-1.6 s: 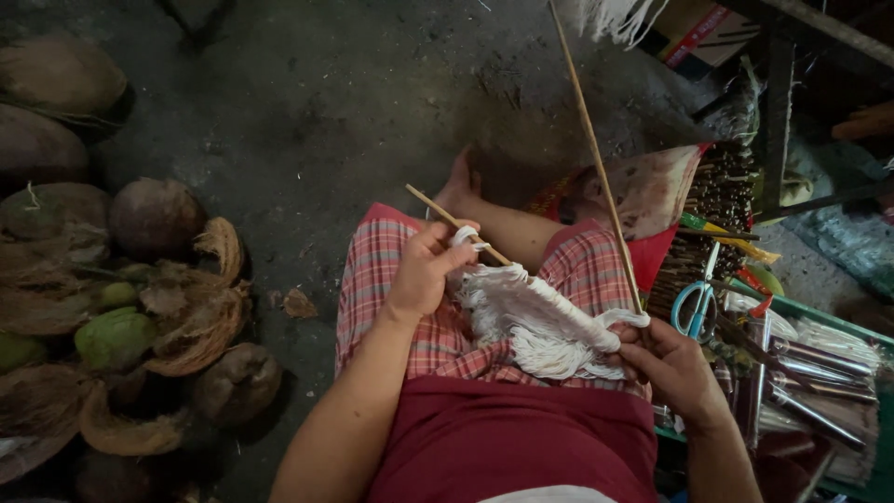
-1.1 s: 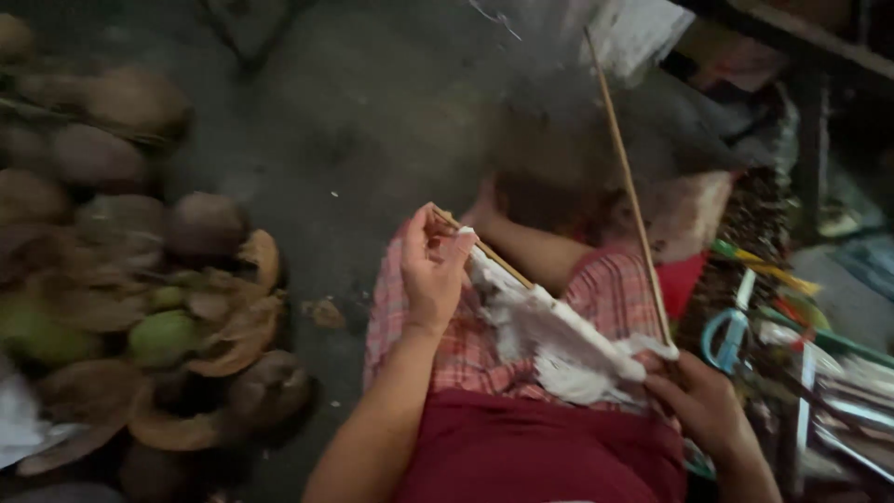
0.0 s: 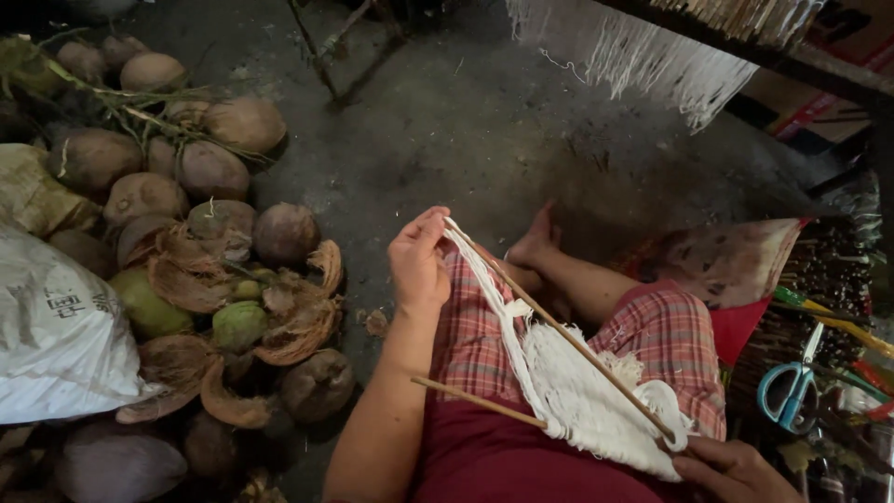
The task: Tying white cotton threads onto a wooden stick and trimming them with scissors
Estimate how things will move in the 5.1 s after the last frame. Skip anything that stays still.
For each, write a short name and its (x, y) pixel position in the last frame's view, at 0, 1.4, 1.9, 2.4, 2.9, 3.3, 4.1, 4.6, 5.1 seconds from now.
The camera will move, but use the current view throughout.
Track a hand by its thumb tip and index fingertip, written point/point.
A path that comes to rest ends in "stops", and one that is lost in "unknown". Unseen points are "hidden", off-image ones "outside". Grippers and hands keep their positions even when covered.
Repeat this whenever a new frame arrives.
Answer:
long bare wooden stick: (573, 342) (500, 268) (569, 203) outside (745, 81) (650, 121) (481, 191) (730, 127) (463, 232)
wooden stick loaded with white threads: (570, 416) (570, 416) (581, 371) (569, 389) (573, 385) (568, 380) (587, 379) stops
small hank of white cotton threads: (503, 314) (623, 370) (642, 333) (775, 226) (765, 248) outside (646, 287) (701, 226) (637, 286)
left hand: (436, 218)/(445, 214) (618, 369)/(599, 368) (571, 367)/(560, 365) (573, 392)/(551, 400) (568, 384)/(540, 386) (565, 354)/(557, 347) (636, 298)/(641, 287) (563, 307)/(569, 314) (608, 261)/(664, 320)
right hand: (676, 462)/(661, 462) (621, 407)/(626, 415) (673, 362)/(681, 345) outside outside/(893, 182) (597, 202)/(622, 200) (703, 278)/(717, 283) (810, 206)/(812, 217) (679, 314)/(696, 318)

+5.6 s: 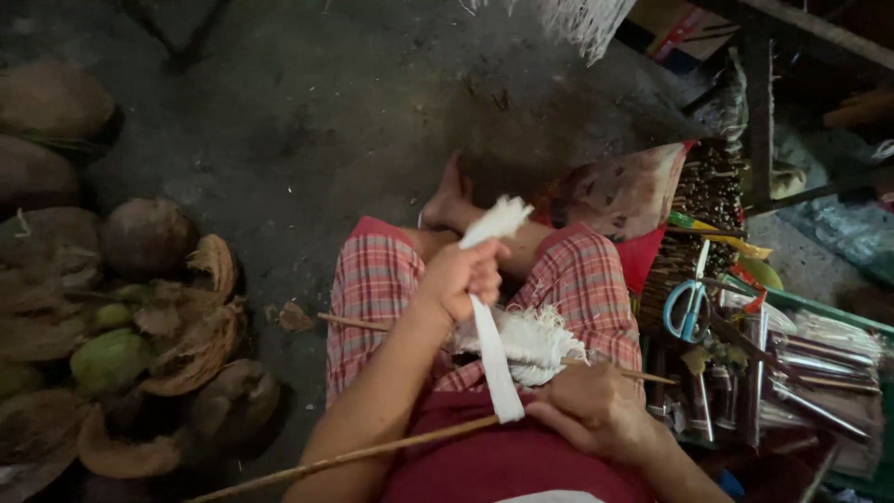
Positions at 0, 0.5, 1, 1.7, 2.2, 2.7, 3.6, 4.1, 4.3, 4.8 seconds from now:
long bare wooden stick: (380, 449) (372, 459) (475, 429) (429, 447) (423, 453) (422, 453) (427, 450) (464, 436) (516, 417) (517, 408)
small hank of white cotton threads: (485, 319) (471, 319) (476, 350) (481, 358) (476, 364) (476, 366) (485, 367) (466, 370) (459, 366) (464, 355)
blue-handled scissors: (694, 289) (694, 289) (716, 279) (690, 294) (632, 332) (565, 330) (574, 317) (731, 306) (753, 318) (777, 321)
left hand: (497, 246)/(504, 258) (458, 213)/(465, 227) (524, 289)/(522, 304) (535, 291)/(528, 310) (536, 304)/(534, 318) (543, 324)/(541, 336) (547, 331)/(539, 344) (496, 339)/(508, 335) (502, 326)/(495, 348) (497, 319)/(487, 341)
right hand: (526, 407)/(548, 410) (528, 420)/(539, 424) (683, 301)/(695, 296) (681, 308)/(699, 311) (626, 379)/(636, 323) (572, 386)/(567, 310) (555, 391)/(561, 307) (579, 362)/(573, 321) (574, 369)/(600, 338) (579, 370)/(588, 327)

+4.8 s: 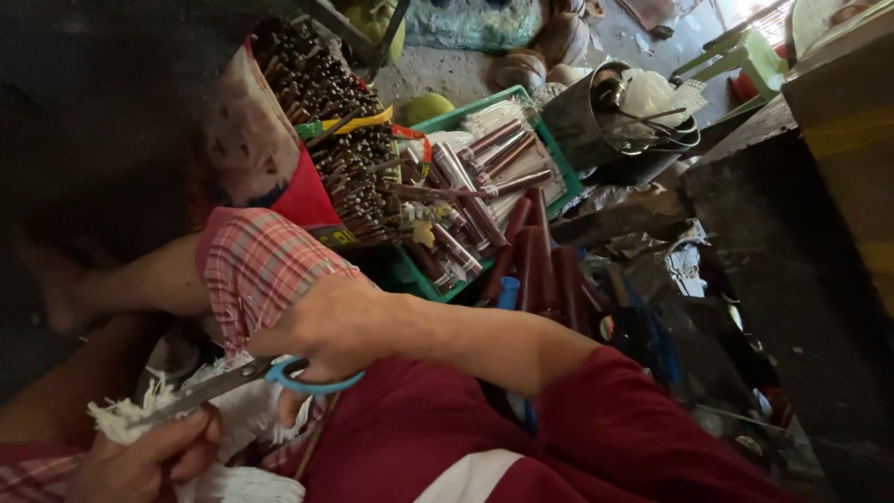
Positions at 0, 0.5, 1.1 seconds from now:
long bare wooden stick: (310, 450) outside outside
blue-handled scissors: (265, 369) (277, 357) (159, 361)
left hand: (204, 407)/(218, 435) (234, 394)/(221, 440) (237, 395)/(246, 404)
right hand: (283, 426)/(269, 355) (302, 407)/(260, 349) (150, 435)/(120, 359)

